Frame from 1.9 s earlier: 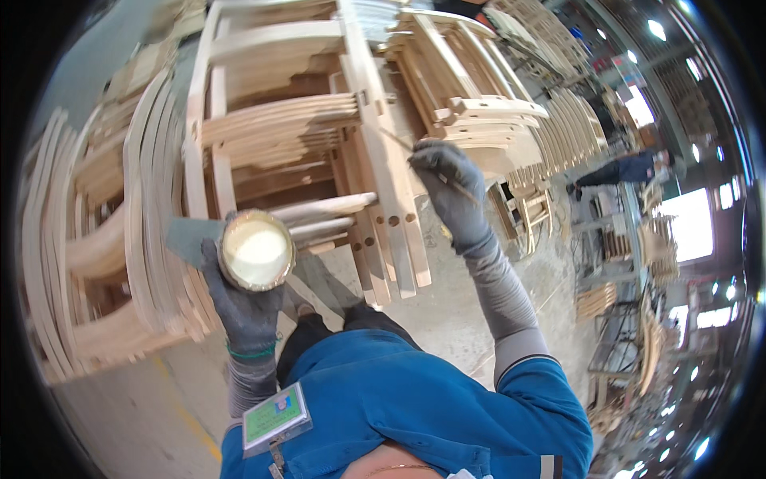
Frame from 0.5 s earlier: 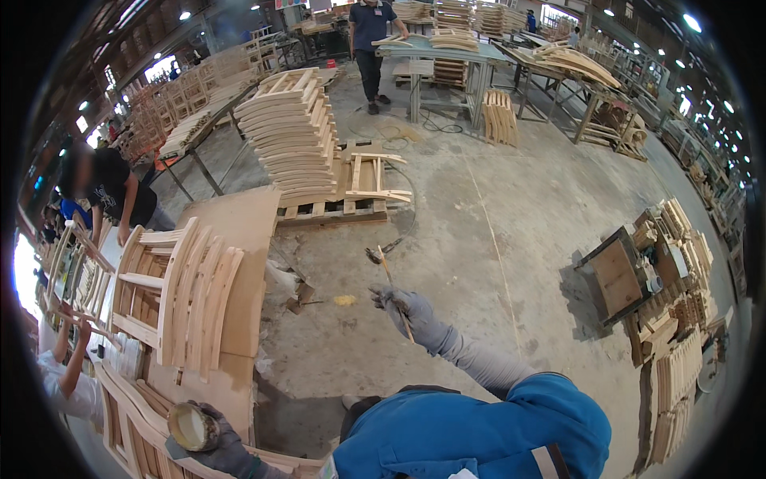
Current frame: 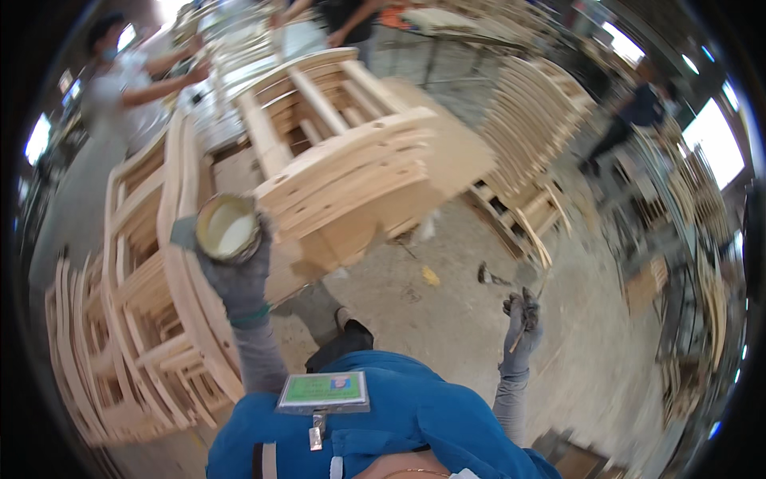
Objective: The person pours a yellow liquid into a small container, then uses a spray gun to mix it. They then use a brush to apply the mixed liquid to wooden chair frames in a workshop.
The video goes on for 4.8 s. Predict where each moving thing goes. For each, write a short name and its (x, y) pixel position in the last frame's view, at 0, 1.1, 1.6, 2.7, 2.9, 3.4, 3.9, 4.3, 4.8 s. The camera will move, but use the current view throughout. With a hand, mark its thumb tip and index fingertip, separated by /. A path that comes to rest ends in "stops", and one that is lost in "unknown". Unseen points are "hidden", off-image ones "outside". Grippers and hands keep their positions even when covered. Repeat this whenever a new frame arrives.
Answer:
small glue cup with flat handle: (227, 229) (189, 270) (184, 271) (235, 188) (240, 192) (228, 196) (255, 205) stops
thin long-handled glue brush: (527, 314) (311, 108) (311, 85) (284, 107) (266, 120) (281, 112) (300, 157) (253, 207) (240, 229)
wooden chair frame with round rung: (329, 117) (306, 127) (308, 109) stops
left hand: (191, 238)/(215, 205) (167, 284)/(174, 261) (166, 286)/(168, 261) (199, 200)/(218, 182) (214, 189)/(228, 178) (207, 199)/(220, 190) (238, 194)/(236, 199) (237, 204)/(244, 198) (247, 232)/(247, 232)
right hand: (515, 302)/(520, 289) (303, 109)/(311, 91) (304, 85)/(305, 77) (266, 127)/(261, 115) (255, 147)/(247, 137) (279, 117)/(269, 113) (296, 165)/(283, 157) (265, 191)/(227, 173) (279, 204)/(240, 186)

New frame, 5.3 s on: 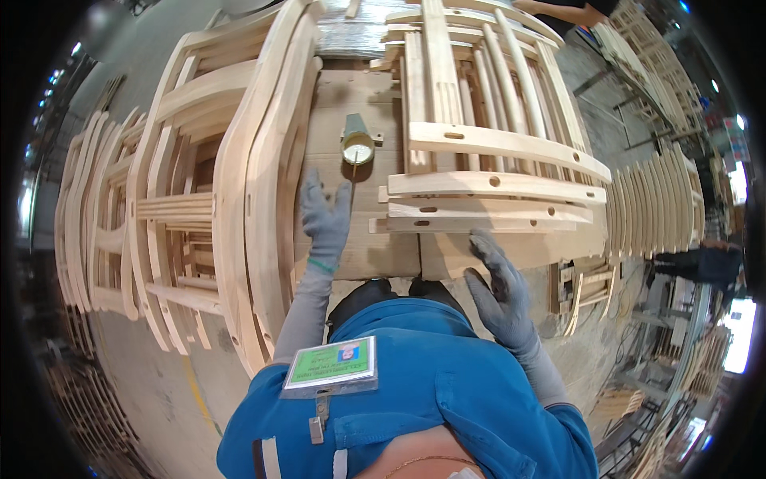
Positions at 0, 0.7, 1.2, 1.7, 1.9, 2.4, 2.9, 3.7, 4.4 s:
grey work gloves: hidden (488, 321) (509, 393) (511, 430) (576, 379) (591, 392) (613, 363) (565, 429) outside
left hand: (346, 192)/(316, 175) (481, 294)/(490, 282) (518, 376)/(520, 367) (524, 418)/(527, 413) (569, 381)/(574, 377) (597, 395)/(593, 397) (622, 369)/(618, 372) (573, 431)/(565, 429) (537, 478)/outside
right hand: (471, 276)/(470, 237) (499, 319)/(499, 295) (508, 425)/(512, 404) (508, 455)/(508, 439) (497, 467)/(497, 454) (586, 398)/(586, 386) (606, 357)/(607, 351) (557, 431)/(557, 428) outside

